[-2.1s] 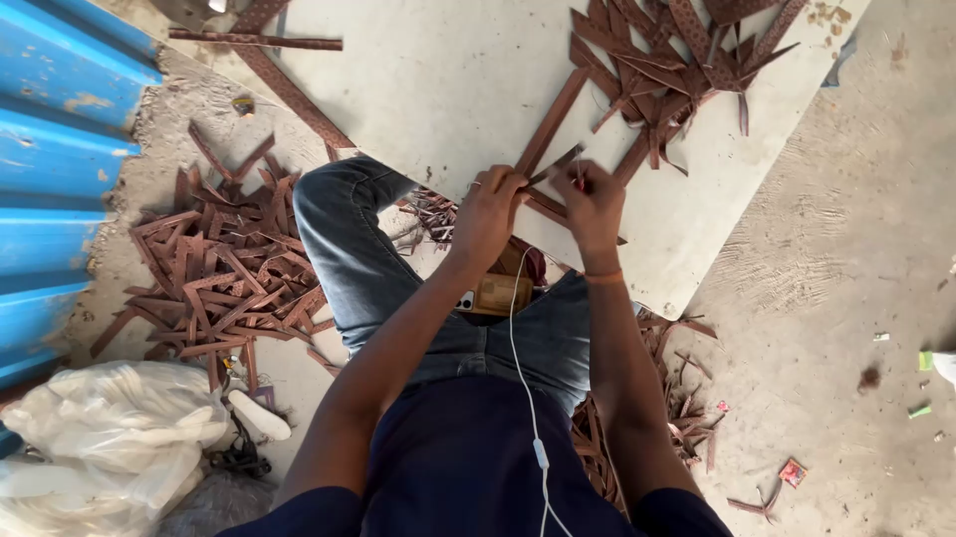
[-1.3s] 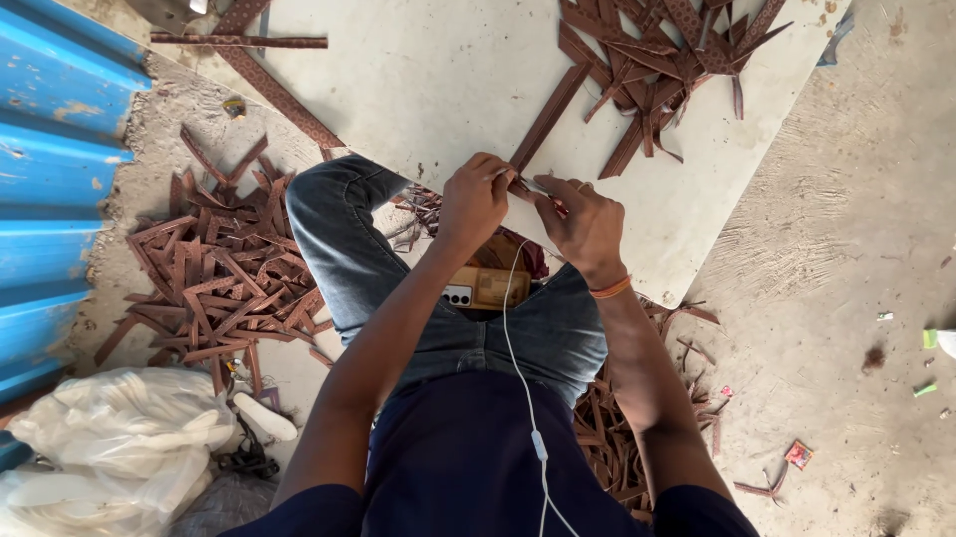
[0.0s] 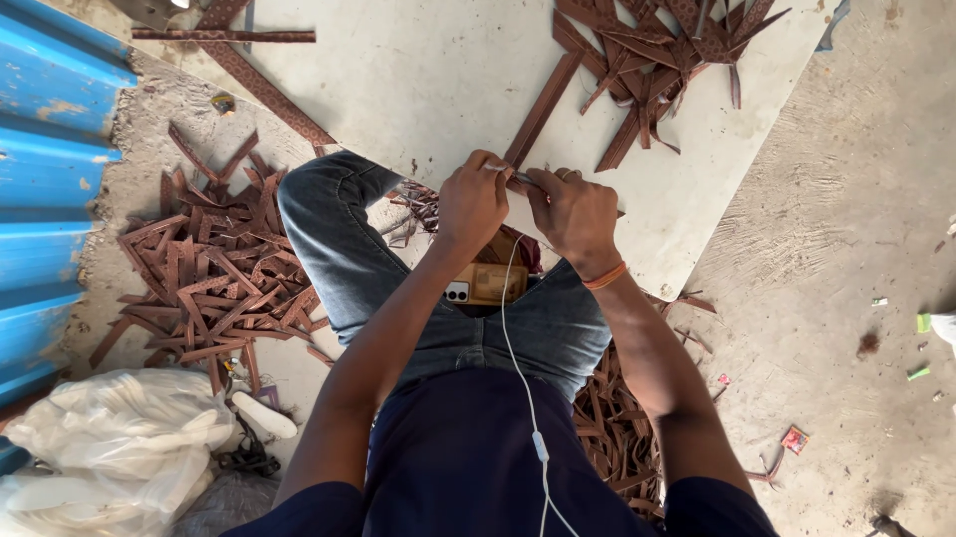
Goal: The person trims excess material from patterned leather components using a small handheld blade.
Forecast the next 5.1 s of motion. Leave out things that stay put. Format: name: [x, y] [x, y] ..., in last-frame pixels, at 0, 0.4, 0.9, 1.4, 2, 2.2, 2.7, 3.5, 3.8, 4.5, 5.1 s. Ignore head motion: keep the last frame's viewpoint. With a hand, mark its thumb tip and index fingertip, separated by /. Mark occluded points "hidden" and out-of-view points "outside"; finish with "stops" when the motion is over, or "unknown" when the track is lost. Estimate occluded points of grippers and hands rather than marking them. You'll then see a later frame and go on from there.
left hand: [503, 173]/[505, 174] [502, 173]/[501, 177] [509, 197]/[510, 178] [501, 178]/[499, 180] [494, 176]/[495, 173] [496, 183]/[499, 183] [495, 177]/[495, 177] [498, 182]/[496, 179] [497, 184]/[495, 183] [488, 174]/[487, 173] [478, 165]/[480, 170]

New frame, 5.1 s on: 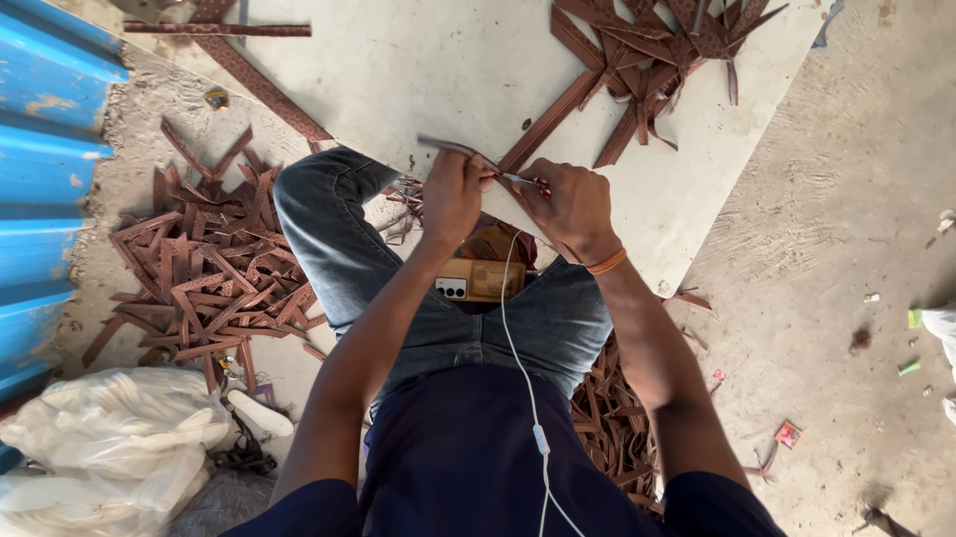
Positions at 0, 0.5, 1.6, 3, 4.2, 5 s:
small red-handled thread snips: [529, 182] [526, 177] [521, 184] [547, 202] [612, 201] [613, 201]
V-shaped brown leather sandal strap: [508, 167] [509, 167] [503, 169] [213, 246] hidden hidden
left hand: [478, 159]/[480, 164] [491, 174]/[486, 168] [474, 168]/[472, 169] [451, 253]/[446, 255] outside [714, 341]/[751, 333]
right hand: [520, 184]/[530, 185] [511, 181]/[528, 177] [506, 186]/[526, 179] [528, 192]/[528, 173] [596, 184]/[595, 184] [598, 185]/[596, 185]

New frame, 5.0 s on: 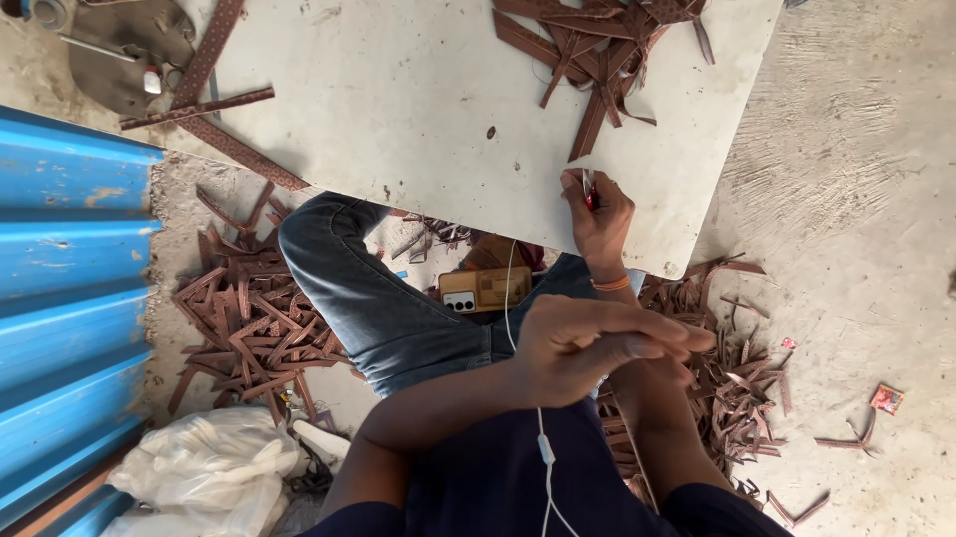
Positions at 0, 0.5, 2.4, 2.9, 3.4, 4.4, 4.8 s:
small red-handled thread snips: [589, 188] [585, 191] [572, 194] [582, 206] [594, 217] [566, 208] [535, 219]
V-shaped brown leather sandal strap: hidden hidden outside outside outside [446, 167] [461, 194]
left hand: [645, 342]/[676, 330] [626, 341]/[644, 319] unknown
right hand: [568, 176]/[569, 176] [566, 177]/[568, 177] [566, 196]/[576, 180] [575, 210]/[584, 193] [584, 205]/[591, 205] [541, 198]/[548, 198] [513, 202]/[520, 197]

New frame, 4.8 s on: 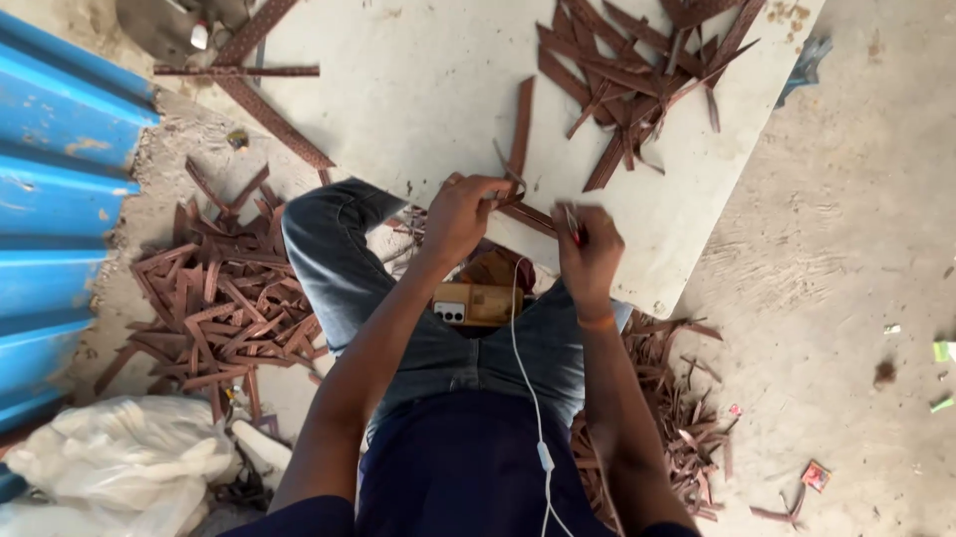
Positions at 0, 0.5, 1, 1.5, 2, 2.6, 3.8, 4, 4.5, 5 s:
small red-handled thread snips: [575, 227] [564, 198] [560, 219] [561, 223] [543, 220] [538, 216] [535, 215] [533, 215] [533, 217] [546, 227]
left hand: [494, 203]/[504, 187] [514, 215]/[512, 198] [516, 212]/[520, 202] [518, 203]/[519, 201] [519, 200]/[516, 201] [520, 202]/[514, 201] [520, 212]/[514, 211] [517, 213]/[512, 210] [524, 219]/[516, 218] [517, 214]/[512, 211]
right hand: [559, 207]/[564, 205] [542, 193]/[551, 190] [534, 214]/[550, 202] [545, 218]/[557, 199] [543, 222]/[545, 212] [542, 218]/[543, 212] [536, 216]/[541, 209] [534, 219]/[541, 212] [533, 218]/[540, 214] [538, 226]/[548, 216]

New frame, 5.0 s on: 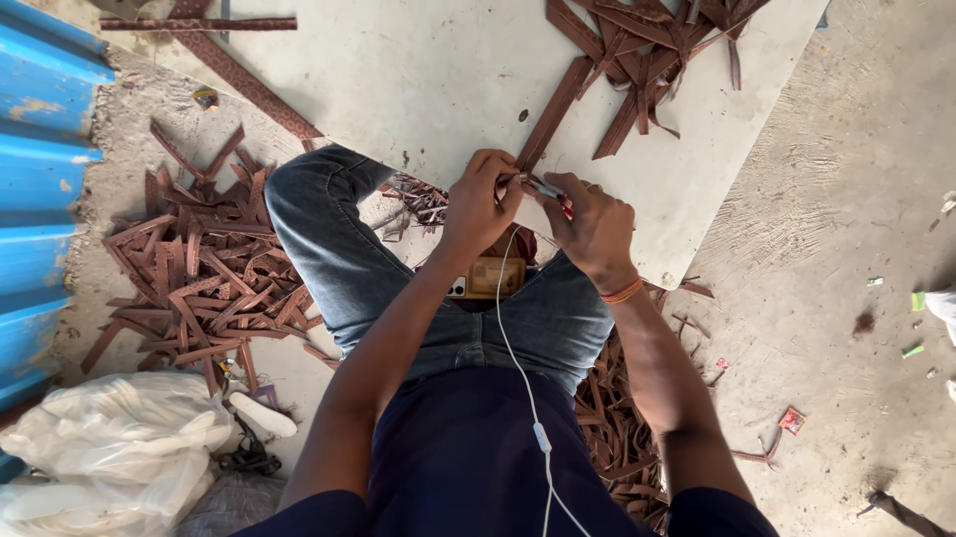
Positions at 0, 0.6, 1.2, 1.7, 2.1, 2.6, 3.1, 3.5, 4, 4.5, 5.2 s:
small red-handled thread snips: [550, 192] [559, 194] [548, 183] [552, 185] [542, 180] [548, 187] [546, 189] [553, 192] [543, 184] [532, 180] [530, 185]
left hand: [517, 179]/[511, 175] [511, 176]/[510, 174] [514, 175]/[507, 173] [507, 171]/[503, 171] [515, 186]/[512, 177] [506, 167]/[503, 166] [498, 157]/[497, 159] [535, 175]/[521, 164] [504, 170]/[499, 167] [505, 172]/[498, 168] [493, 163]/[487, 171]
right hand: [541, 192]/[552, 181] [545, 193]/[557, 178] [543, 181]/[544, 170] [542, 185]/[547, 171] [537, 180]/[543, 180] [540, 190]/[544, 178] [537, 192]/[543, 179] [537, 187]/[543, 177] [537, 190]/[543, 173] [526, 181]/[549, 182] [521, 186]/[546, 188]

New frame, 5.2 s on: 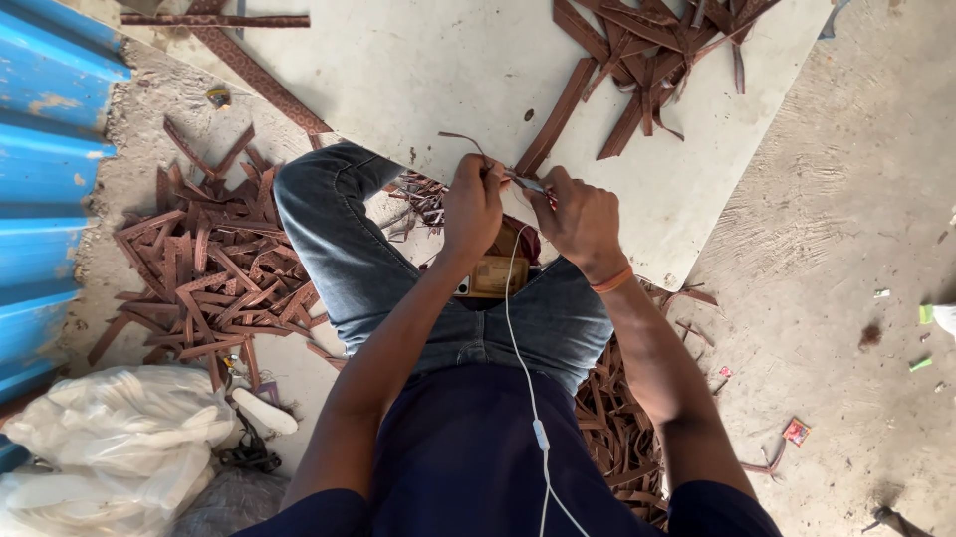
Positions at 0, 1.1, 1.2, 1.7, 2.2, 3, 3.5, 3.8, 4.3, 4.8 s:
small red-handled thread snips: [535, 186] [532, 185] [532, 187] [542, 189] [451, 253] [633, 194] [641, 191] [643, 189] [613, 206] [548, 160]
V-shaped brown leather sandal strap: [524, 170] [524, 170] [523, 171] [524, 174] [384, 234] hidden hidden hidden hidden hidden
V-shaped brown leather sandal strap: hidden hidden hidden hidden hidden [663, 28] [673, 6] [536, 140] [520, 151] [514, 160]
left hand: [498, 164]/[492, 172] [490, 166]/[487, 171] [490, 168]/[488, 171] [452, 172]/[457, 170] [452, 199]/[454, 202] [686, 64]/[681, 48] [698, 46]/[710, 28] [509, 159]/[533, 143] [502, 167]/[515, 141] [513, 177]/[502, 160]
right hand: [526, 187]/[550, 190] [524, 186]/[545, 187] [524, 188]/[544, 187] [530, 194]/[550, 191] [428, 254]/[433, 210] [621, 178]/[614, 175] [631, 173]/[622, 176] [630, 175]/[622, 178] [597, 183]/[592, 183] [528, 154]/[547, 154]

